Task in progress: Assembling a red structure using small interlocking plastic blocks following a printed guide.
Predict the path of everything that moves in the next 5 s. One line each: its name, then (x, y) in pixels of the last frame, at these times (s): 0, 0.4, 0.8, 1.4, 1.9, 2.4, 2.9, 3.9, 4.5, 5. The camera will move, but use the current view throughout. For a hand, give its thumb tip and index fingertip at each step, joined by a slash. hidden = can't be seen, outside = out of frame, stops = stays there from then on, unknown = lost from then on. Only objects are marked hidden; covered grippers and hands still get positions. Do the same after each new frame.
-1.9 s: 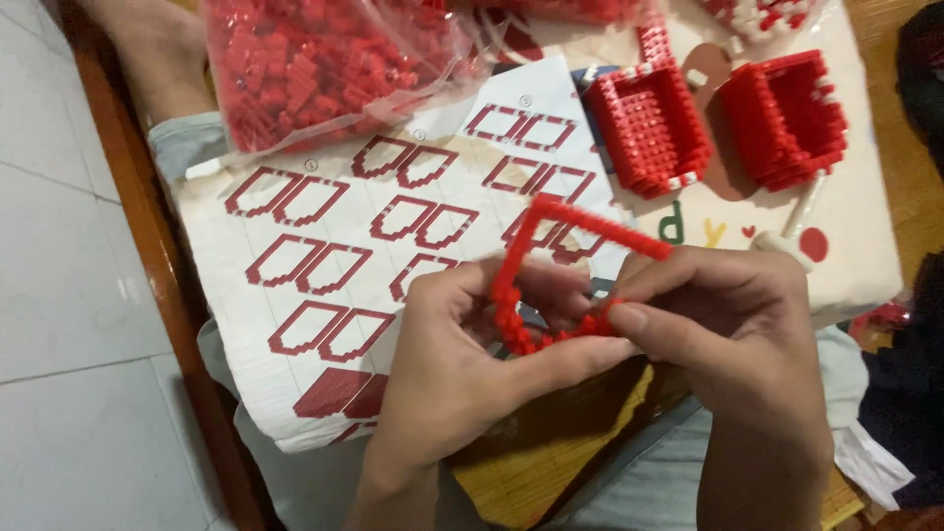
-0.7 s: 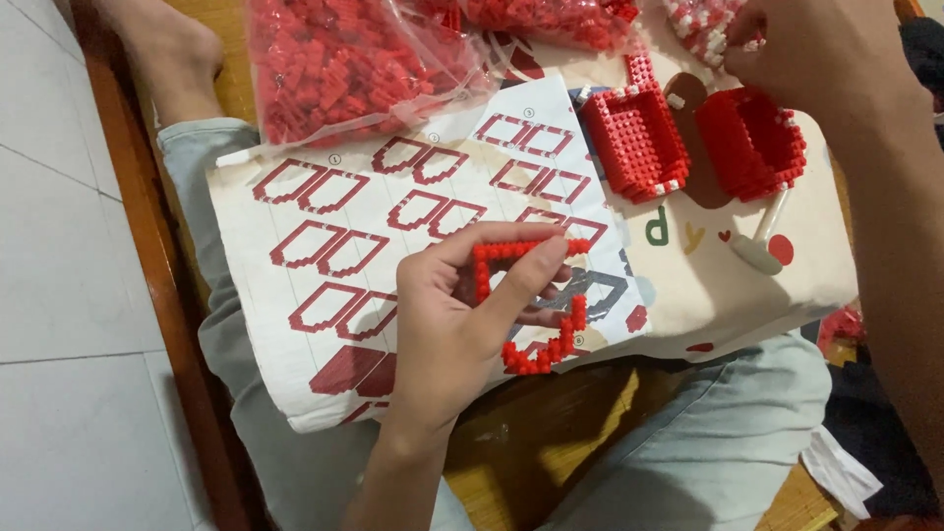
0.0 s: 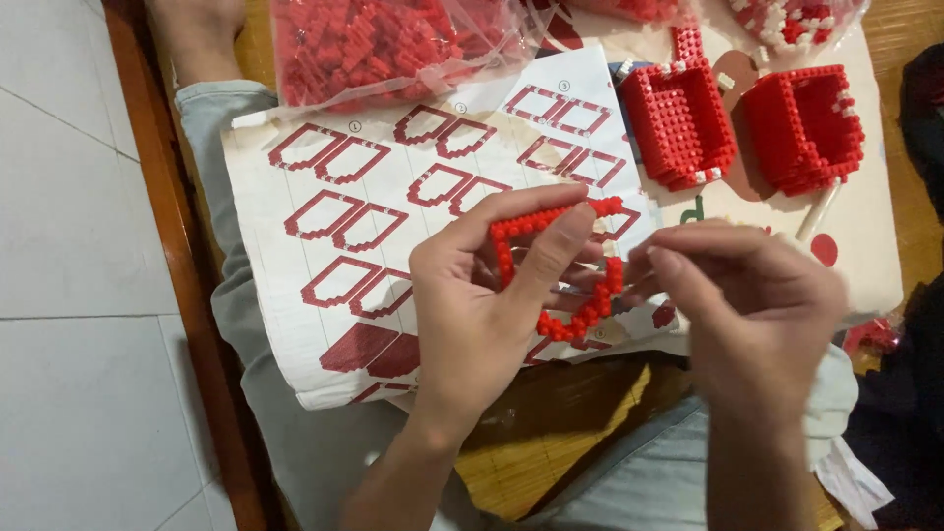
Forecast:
red block frame: (558, 265) (562, 264) (580, 242) (579, 243) (558, 256) (566, 217) (568, 214) (572, 203) (578, 204) (582, 212)
tiny white block: hidden hidden hidden (642, 256) (650, 257) (629, 240) (633, 225) (626, 227) (625, 235) (627, 240)
left hand: (581, 226)/(586, 192) (590, 222)/(577, 188) (637, 287)/(579, 153) (631, 273)/(617, 244) (618, 275)/(606, 259) (612, 265)/(609, 244) (602, 258)/(603, 238) (599, 256)/(605, 247) (607, 265)/(604, 248) (612, 271)/(604, 253)
right hand: (651, 253)/(658, 235) (637, 266)/(644, 251) (642, 255)/(664, 246) (656, 257)/(658, 244) (664, 257)/(657, 245) (647, 238)/(628, 222) (643, 235)/(629, 204) (631, 223)/(669, 200) (631, 233)/(720, 164) (636, 233)/(715, 144)

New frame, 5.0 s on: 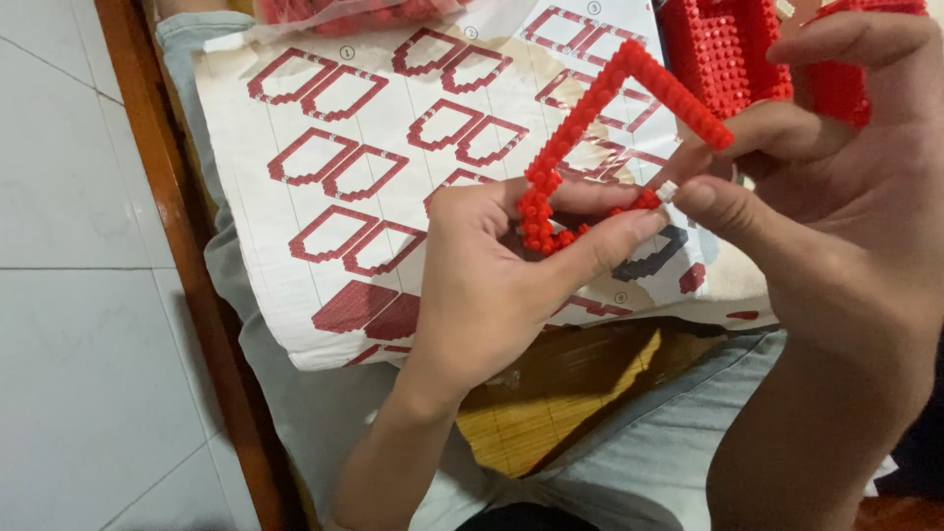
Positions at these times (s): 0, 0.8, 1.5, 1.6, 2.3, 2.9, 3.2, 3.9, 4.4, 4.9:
red block frame: (619, 152) (618, 151) (624, 156) (624, 156) (631, 164) (632, 164) (633, 165) (640, 175) (648, 182) (644, 224)
tiny white block: (667, 190) (663, 186) (669, 198) (667, 197) (679, 209) (673, 210) (672, 210) (667, 210) (682, 215) (676, 248)
left hand: (653, 224)/(643, 204) (644, 223)/(642, 199) (652, 230)/(646, 202) (650, 230)/(644, 202) (661, 239)/(649, 219) (653, 237)/(645, 218) (652, 238)/(646, 214) (654, 237)/(639, 223) (665, 250)/(663, 200) (667, 273)/(661, 184)
right hand: (678, 181)/(794, 65) (664, 183)/(697, 176) (673, 187)/(687, 181) (670, 192)/(692, 177) (682, 225)/(709, 190) (678, 221)/(703, 199) (674, 207)/(701, 195) (657, 194)/(693, 205) (708, 233)/(703, 205) (659, 265)/(657, 233)

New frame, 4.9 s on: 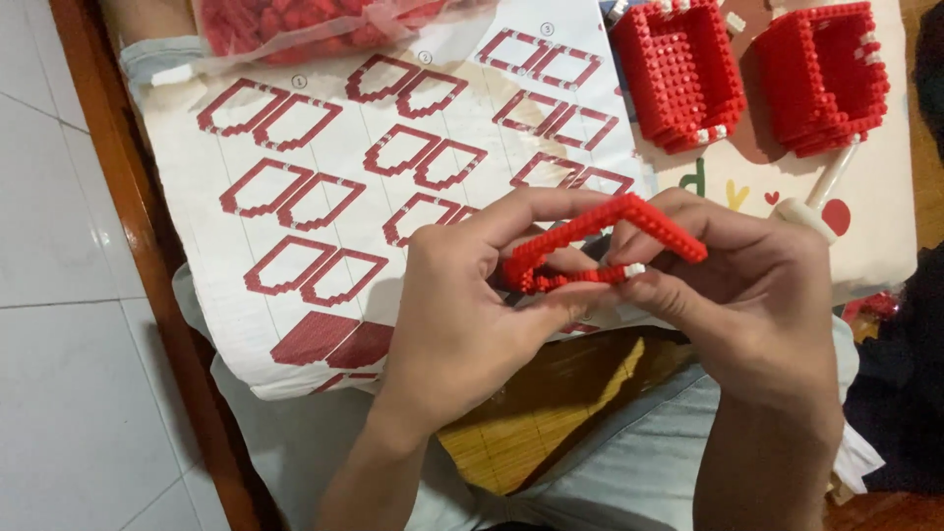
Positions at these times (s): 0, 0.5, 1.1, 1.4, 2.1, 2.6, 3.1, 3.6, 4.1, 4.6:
red block frame: (602, 248) (584, 265) (504, 270) (485, 270) (475, 279) (482, 278) (485, 275) (503, 269) stops
tiny white block: (634, 271) (626, 270) (567, 238) (550, 238) (536, 249) (540, 249) (547, 247) (558, 249) stops
short red block: hidden hidden hidden hidden hidden hidden (659, 104) (640, 223) (622, 212) (599, 201)
left hand: (625, 298)/(614, 210) (619, 304)/(625, 212) (527, 193)/(541, 204) (505, 196)/(527, 185) (477, 194)/(514, 188) (488, 192)/(527, 185) (501, 188)/(525, 198) (536, 198)/(548, 193) (531, 207)/(548, 185) (534, 206)/(548, 182)
right hand: (621, 287)/(617, 254) (613, 280)/(598, 259) (614, 96)/(604, 142) outside outside outside (648, 112)/(698, 100) (621, 265)/(667, 222) (602, 252)/(631, 139) (606, 208)/(599, 185)

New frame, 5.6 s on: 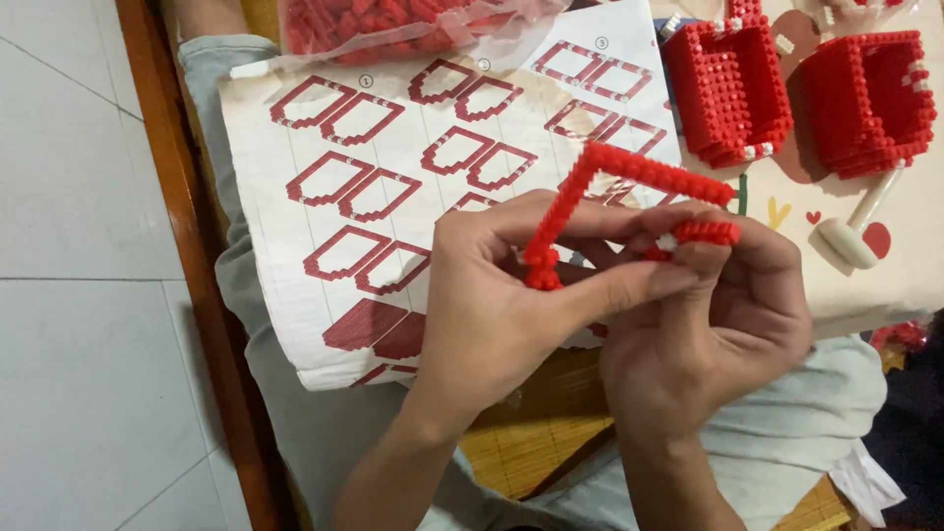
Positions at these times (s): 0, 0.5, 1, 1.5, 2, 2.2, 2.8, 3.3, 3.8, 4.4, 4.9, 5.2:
red block frame: (619, 218) (602, 213) (602, 180) (604, 182) (609, 185) (613, 185) (614, 184) (604, 182) stops
tiny white block: (667, 242) (653, 237) (642, 227) (640, 229) (646, 237) (647, 235) (645, 233) (642, 229) stops
short red block: (706, 232) (675, 208) (677, 213) (673, 217) (671, 214) (681, 219) (678, 217) (674, 217) (669, 215) (665, 215) stops
left hand: (677, 279)/(660, 214) (658, 259)/(647, 240) (635, 242)/(638, 231) (633, 248)/(632, 237) (639, 255)/(640, 239) (639, 254)/(636, 234) (641, 249)/(637, 234) (635, 248)/(635, 232) stops
right hand: (710, 238)/(705, 233) (690, 209)/(690, 155) (699, 223)/(691, 190) (692, 227)/(753, 156) (681, 216)/(772, 164) (697, 223)/(776, 164) (696, 218)/(785, 182) (691, 219)/(786, 183) (686, 217)/(784, 174) (678, 210)/(798, 205) (675, 206)/(808, 227) (674, 201)/(804, 234)

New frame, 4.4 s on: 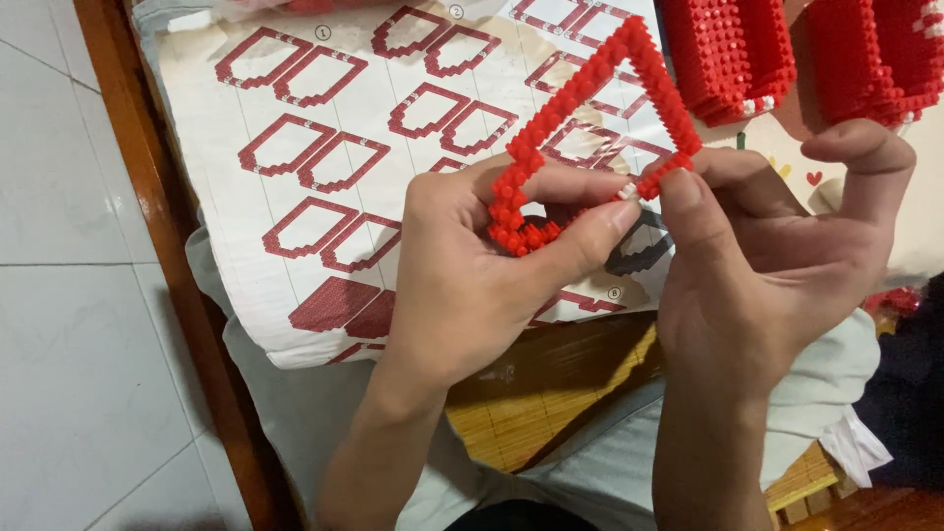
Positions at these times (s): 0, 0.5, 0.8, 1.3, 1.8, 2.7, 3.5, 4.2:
red block frame: (593, 140) (589, 140) (589, 140) (583, 154) (625, 89) (615, 99) (628, 94) (619, 88)
tiny white block: (627, 192) (625, 193) (627, 193) (613, 182) (599, 171) (592, 175) (595, 166) (590, 163)
short red block: (661, 176) (654, 174) (655, 174) (665, 187) (635, 181) (622, 184) (625, 176) (615, 173)
left hand: (623, 211)/(623, 193) (621, 211)/(622, 194) (622, 210)/(621, 194) (655, 214)/(642, 198) (648, 211)/(629, 174) (634, 184)/(630, 190) (642, 183)/(613, 212) (633, 181)/(611, 201)
right hand: (675, 170)/(809, 160) (672, 165)/(821, 183) (671, 160)/(818, 190) (758, 173)/(716, 132) (690, 164)/(667, 177) (667, 180)/(647, 174) (660, 183)/(647, 169) (626, 206)/(632, 159)

